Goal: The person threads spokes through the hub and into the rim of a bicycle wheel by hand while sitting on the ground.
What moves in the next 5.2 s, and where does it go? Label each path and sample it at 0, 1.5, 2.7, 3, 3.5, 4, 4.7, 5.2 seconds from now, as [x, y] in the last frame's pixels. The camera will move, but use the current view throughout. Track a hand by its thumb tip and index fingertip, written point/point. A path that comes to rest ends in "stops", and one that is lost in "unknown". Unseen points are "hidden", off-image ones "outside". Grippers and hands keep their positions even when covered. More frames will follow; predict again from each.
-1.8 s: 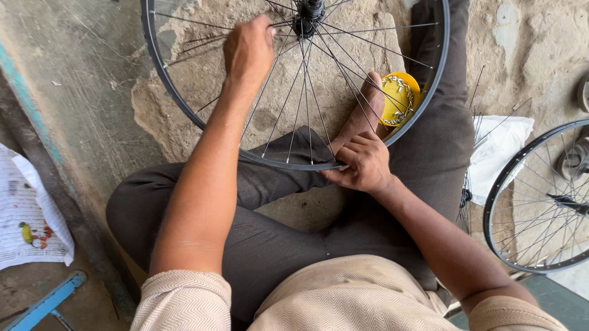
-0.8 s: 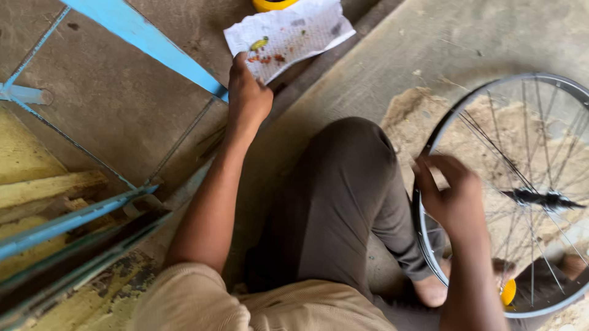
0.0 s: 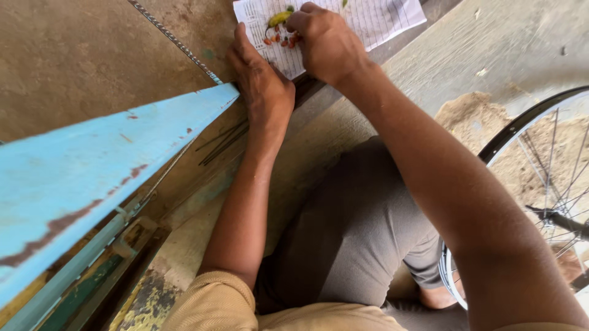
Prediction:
sheet of printed white paper: [354, 23] [322, 30] [297, 50] [344, 58] stops
handful of red peanuts: [282, 40] hidden [330, 39] [328, 51] [339, 79] [392, 161] outside [411, 294]
left hand: [276, 66]/[234, 21] [283, 69]/[236, 35] [284, 75]/[294, 74] [292, 81]/[300, 77] [288, 70]/[296, 63] [302, 99]/[306, 89] [292, 100]/[295, 92] [282, 96]/[286, 87]
right hand: [309, 29]/[289, 25] [288, 61]/[281, 64] [327, 14]/[320, 25] [355, 9]/[319, 34] [383, 39]/[329, 57] [522, 127]/[395, 129] outside [512, 304]/[415, 286]

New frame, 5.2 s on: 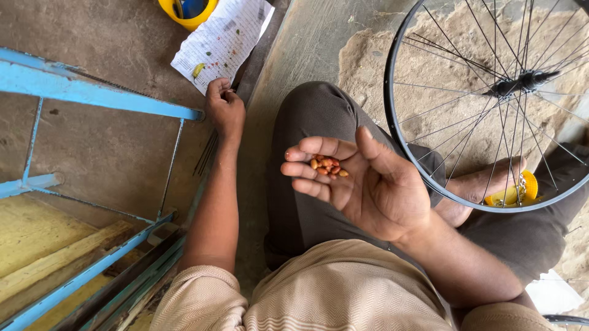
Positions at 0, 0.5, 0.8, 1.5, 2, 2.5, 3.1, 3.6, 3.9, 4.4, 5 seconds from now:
black spoked bicycle wheel: [512, 86] [512, 86] [512, 86] [512, 86] [512, 86] [512, 86] [512, 86] [512, 86] [512, 86] [512, 86] [463, 159]
sheet of printed white paper: [224, 41] [224, 41] [227, 15] [236, 18] [271, 19] [393, 125] [553, 318] hidden hidden hidden hidden
left hand: [227, 91]/[226, 82] [239, 82]/[239, 79] [217, 75]/[205, 60] [207, 58]/[176, 47] [227, 33]/[247, 17] [375, 80]/[381, 76] [489, 211]/[493, 225] [485, 204]/[491, 217] [452, 193]/[454, 200] [463, 175]/[462, 167] [406, 194]/[418, 191]
right hand: [366, 124]/[302, 144] [444, 61]/[319, 67] [326, 38]/[337, 14] [294, 18]/[300, 23] [335, 5]/outside [390, 192]/[449, 148] [454, 224]/[457, 223] [485, 210]/[494, 218] [541, 276]/[554, 287] [509, 258]/[531, 257] [455, 252]/[470, 239]

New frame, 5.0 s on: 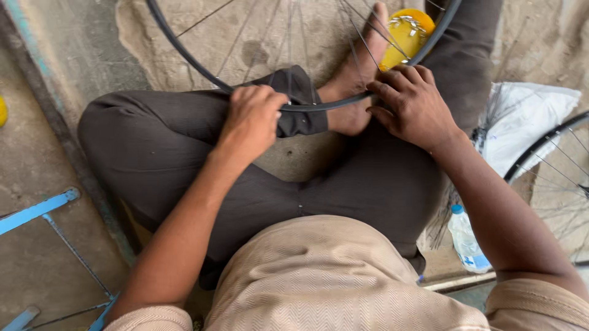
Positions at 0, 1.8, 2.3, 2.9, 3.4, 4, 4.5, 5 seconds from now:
black spoked bicycle wheel: [299, 23] outside outside outside outside stops
right hand: [376, 108]/[372, 83] [378, 140]/[379, 126] [294, 138]/[292, 121] [319, 22]/[319, 27] outside outside outside outside

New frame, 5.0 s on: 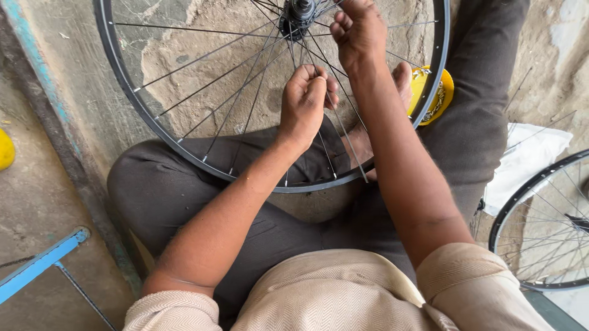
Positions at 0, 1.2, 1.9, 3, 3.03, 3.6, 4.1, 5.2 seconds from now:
black spoked bicycle wheel: [295, 23] [296, 25] [310, 43] [284, 40] [280, 38] [278, 61] [277, 60] [281, 31]
left hand: [322, 80]/[327, 79] [330, 72]/[339, 67] [309, 81]/[320, 98] [381, 124]/[383, 124] [381, 122]/[382, 121] [375, 115]/[370, 107] [374, 116]/[369, 106] [386, 119]/[371, 104]
right hand: outside [377, 55]/[373, 64] [306, 193]/[299, 173] [460, 89]/[458, 84] [450, 95]/[449, 88] [411, 104]/[415, 102] [390, 137]/[391, 133] [387, 135]/[401, 128]

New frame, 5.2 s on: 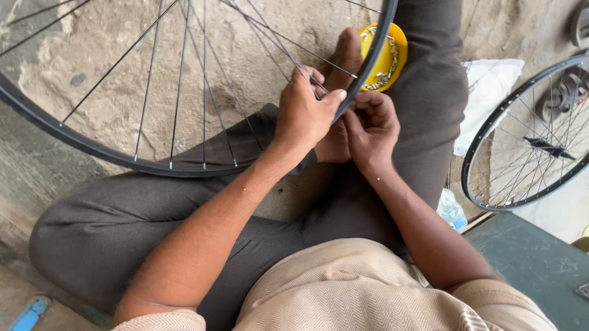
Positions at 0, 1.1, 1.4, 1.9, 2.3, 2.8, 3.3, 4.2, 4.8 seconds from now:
black spoked bicycle wheel: [189, 18] outside outside outside outside outside outside outside outside
left hand: [340, 92]/[320, 80] [341, 100]/[323, 87] [341, 100]/[322, 85] [345, 98]/[329, 82] [334, 101]/[319, 81] [330, 107]/[316, 88] stops
right hand: [346, 109]/[359, 98] [389, 49]/[387, 41] [393, 50]/[393, 44] [352, 122]/[351, 116] [340, 117]/[345, 117] [335, 123]/[343, 121] [336, 125]/[345, 125] [335, 123]/[339, 119] [354, 120]/[350, 112]

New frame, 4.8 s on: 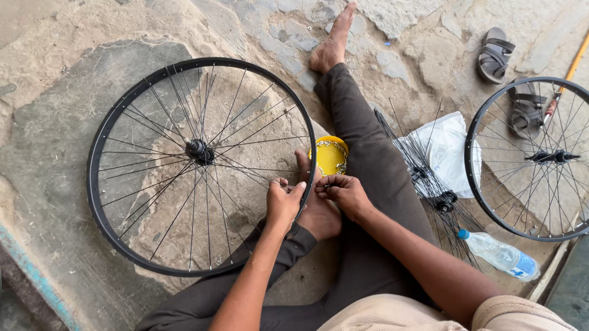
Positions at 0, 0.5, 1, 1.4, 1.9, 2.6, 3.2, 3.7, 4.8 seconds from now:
black spoked bicycle wheel: [202, 154] [204, 153] [206, 150] [218, 164] [225, 173] [224, 173] [223, 171] [221, 169] [228, 175]
left hand: [303, 184]/[289, 181] [302, 184]/[287, 175] [278, 199]/[271, 203] [298, 186]/[294, 183] stops
right hand: [326, 189]/[320, 185] [327, 180]/[322, 179] [333, 181]/[327, 181] [322, 198]/[319, 196] [316, 198]/[318, 198] stops

